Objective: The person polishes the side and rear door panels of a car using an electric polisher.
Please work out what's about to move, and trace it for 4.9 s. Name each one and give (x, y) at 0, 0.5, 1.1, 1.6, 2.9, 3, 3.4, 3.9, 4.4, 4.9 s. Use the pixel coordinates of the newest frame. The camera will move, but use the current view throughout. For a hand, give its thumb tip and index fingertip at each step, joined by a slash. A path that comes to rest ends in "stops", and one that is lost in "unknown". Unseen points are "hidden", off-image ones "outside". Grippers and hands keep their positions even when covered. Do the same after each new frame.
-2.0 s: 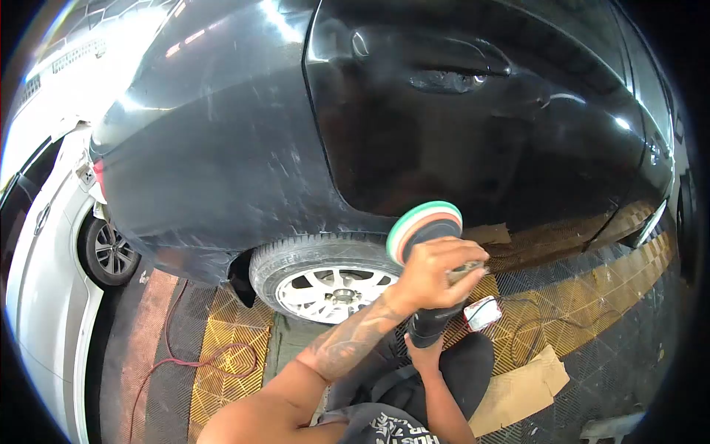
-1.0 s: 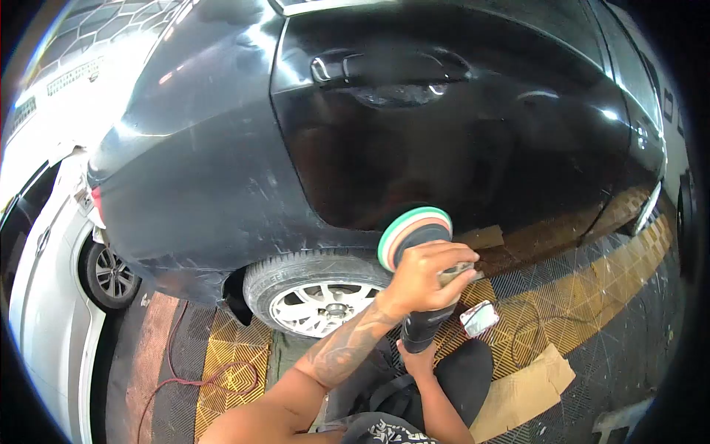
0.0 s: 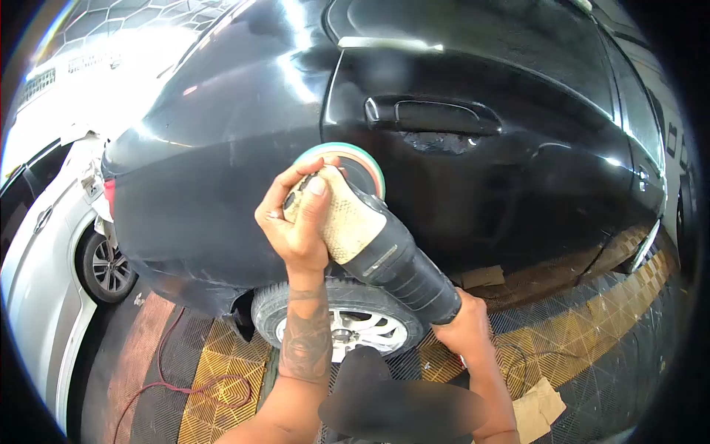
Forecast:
electric polisher with green pad: (375, 239) (458, 234) (374, 234) (487, 246) (475, 246) (492, 243) (537, 227) (569, 215) (599, 214) (591, 211)
left hand: (318, 185)/(317, 157) (479, 185)/(480, 168) (348, 163)/(357, 140) (531, 198)/(530, 184) (497, 195)/(499, 179) (521, 190)/(522, 173) (579, 171)/(576, 160) (597, 156)/(591, 146) (623, 173)/(620, 165) (613, 168)/(607, 153)
right hand: (432, 317)/(443, 299) (442, 330)/(453, 322) (399, 332)/(412, 312) (447, 331)/(458, 329) (455, 329)/(468, 319) (466, 327)/(478, 319) (495, 309)/(504, 303) (540, 296)/(544, 291) (580, 284)/(581, 276) (580, 282)/(579, 268)

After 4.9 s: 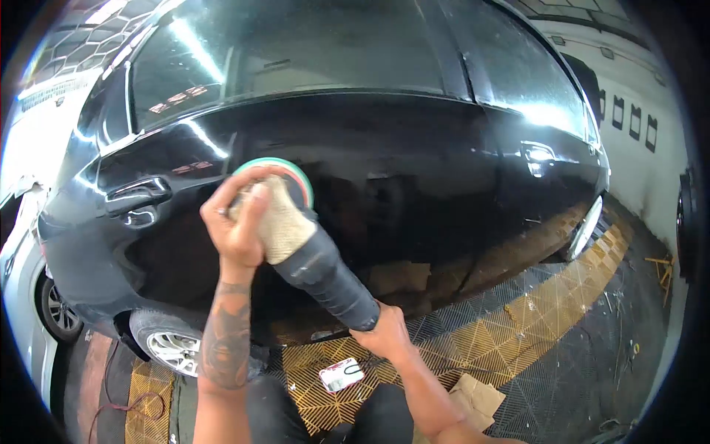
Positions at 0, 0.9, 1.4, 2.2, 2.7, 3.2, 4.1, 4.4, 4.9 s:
electric polisher with green pad: (302, 246) (301, 246) (213, 254) (230, 262) (196, 273) (194, 276) (246, 266) (192, 286) (157, 292)
left hand: (264, 191)/(272, 168) (269, 187)/(278, 165) (155, 207)/(165, 184) (177, 222)/(184, 198) (138, 237)/(143, 215) (135, 239)/(140, 217) (187, 224)/(193, 205) (138, 259)/(143, 239) (111, 264)/(115, 247)
right hand: (354, 326)/(363, 307) (335, 326)/(348, 313) (279, 341)/(293, 319) (303, 340)/(313, 321) (279, 347)/(292, 327) (279, 347)/(293, 326) (315, 342)/(325, 324) (264, 353)/(272, 332) (218, 359)/(230, 345)

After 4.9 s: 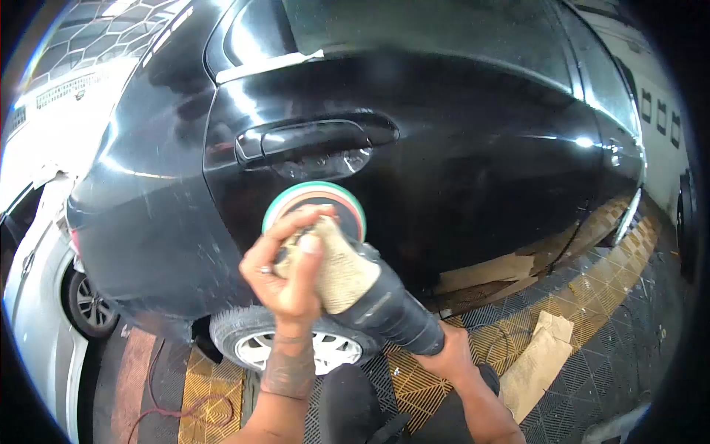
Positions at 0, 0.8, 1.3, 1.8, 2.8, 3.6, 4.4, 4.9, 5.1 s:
electric polisher with green pad: (357, 280) (374, 258) (249, 274) (249, 271) (243, 267) (242, 267) (255, 270) (264, 276) (281, 272)
left hand: (315, 241)/(314, 209) (355, 227)/(361, 194) (178, 227)/(187, 196) (174, 207)/(184, 175) (167, 197)/(179, 166) (166, 197)/(179, 166) (177, 204)/(186, 171) (182, 212)/(190, 178) (199, 208)/(207, 172)
right hand: (411, 351)/(424, 330) (395, 347)/(408, 336) (338, 355)/(341, 327) (348, 360)/(349, 331) (335, 356)/(342, 329) (336, 359)/(341, 329) (359, 368)/(363, 342) (373, 363)/(377, 339) (382, 365)/(388, 341)

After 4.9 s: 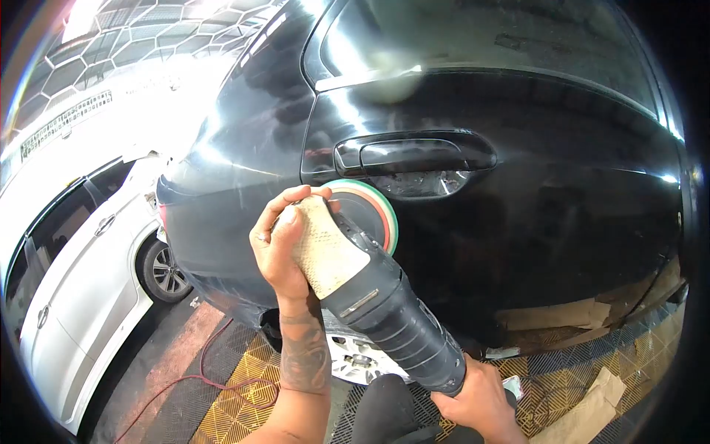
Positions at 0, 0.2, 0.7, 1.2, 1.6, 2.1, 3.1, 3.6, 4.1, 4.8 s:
electric polisher with green pad: (364, 289) (382, 288) (370, 290) (399, 288) (406, 289) (369, 284) (385, 294) (354, 288) (357, 287) (339, 278)
left hand: (296, 217)/(306, 185) (315, 217)/(324, 183) (285, 217)/(298, 187) (309, 210)/(322, 184) (319, 208)/(331, 183) (281, 206)/(293, 180) (314, 234)/(322, 199) (283, 223)/(297, 195) (291, 215)/(305, 181) (277, 193)/(292, 167)
right hand: (440, 388)/(450, 366) (447, 392)/(460, 370) (462, 393)/(476, 367) (484, 395)/(498, 363) (485, 392)/(498, 364) (457, 384)/(475, 357) (440, 389)/(457, 358) (421, 390)/(433, 360) (404, 387)/(421, 352) (389, 384)/(408, 346)

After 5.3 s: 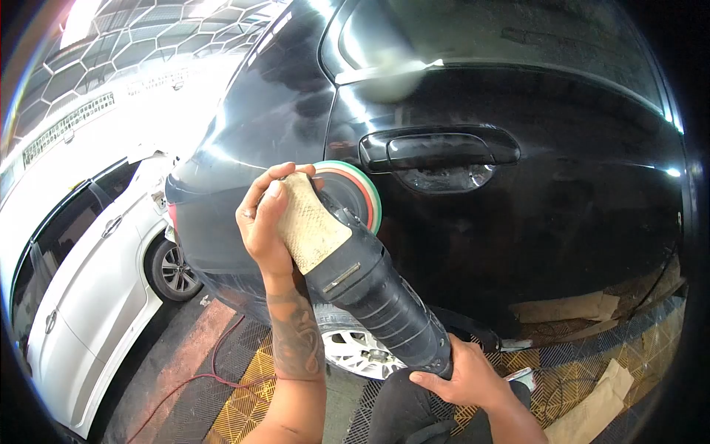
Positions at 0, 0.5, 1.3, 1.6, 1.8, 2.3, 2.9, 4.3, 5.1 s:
electric polisher with green pad: (347, 266) (353, 270) (409, 282) (404, 282) (392, 279) (460, 291) (517, 281) (567, 264) (552, 263)
left hand: (276, 188)/(290, 162) (276, 191)/(290, 164) (330, 199)/(341, 169) (324, 196)/(337, 166) (308, 199)/(322, 170) (406, 217)/(413, 183) (488, 205)/(491, 174) (596, 220)/(593, 184) (563, 336)/(566, 288)
right hand: (412, 377)/(431, 341) (424, 383)/(444, 345) (469, 398)/(489, 363) (468, 397)/(485, 361) (461, 393)/(480, 360) (494, 393)/(510, 361) (542, 391)/(551, 359) (531, 382)/(536, 366) (548, 383)/(557, 368)

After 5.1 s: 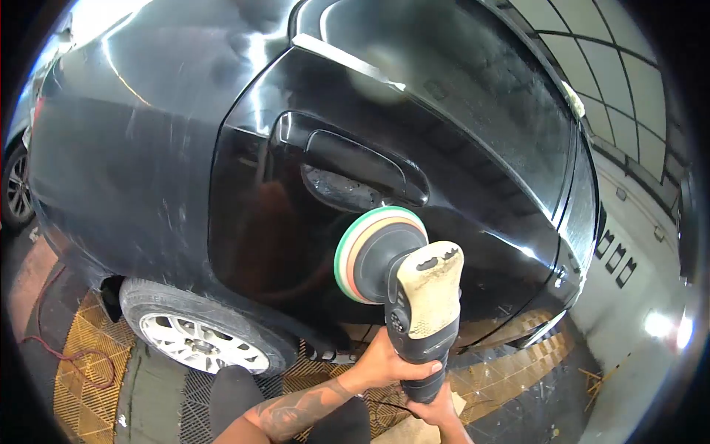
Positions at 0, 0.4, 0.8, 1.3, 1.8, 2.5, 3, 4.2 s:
electric polisher with green pad: (416, 300) (427, 294) (432, 294) (421, 297) (426, 295) (431, 299) (452, 299) (439, 297)
left hand: (437, 366)/(437, 326) (451, 362)/(451, 332) (455, 360)/(454, 329) (443, 366)/(443, 333) (440, 366)/(441, 337) (446, 367)/(446, 329) (463, 360)/(464, 336) (461, 363)/(460, 339)
right hand: (402, 400)/(407, 388) (426, 401)/(429, 390) (433, 402)/(432, 386) (412, 407)/(419, 388) (409, 407)/(424, 388) (414, 408)/(428, 392) (427, 407)/(435, 395) (433, 415)/(440, 410)

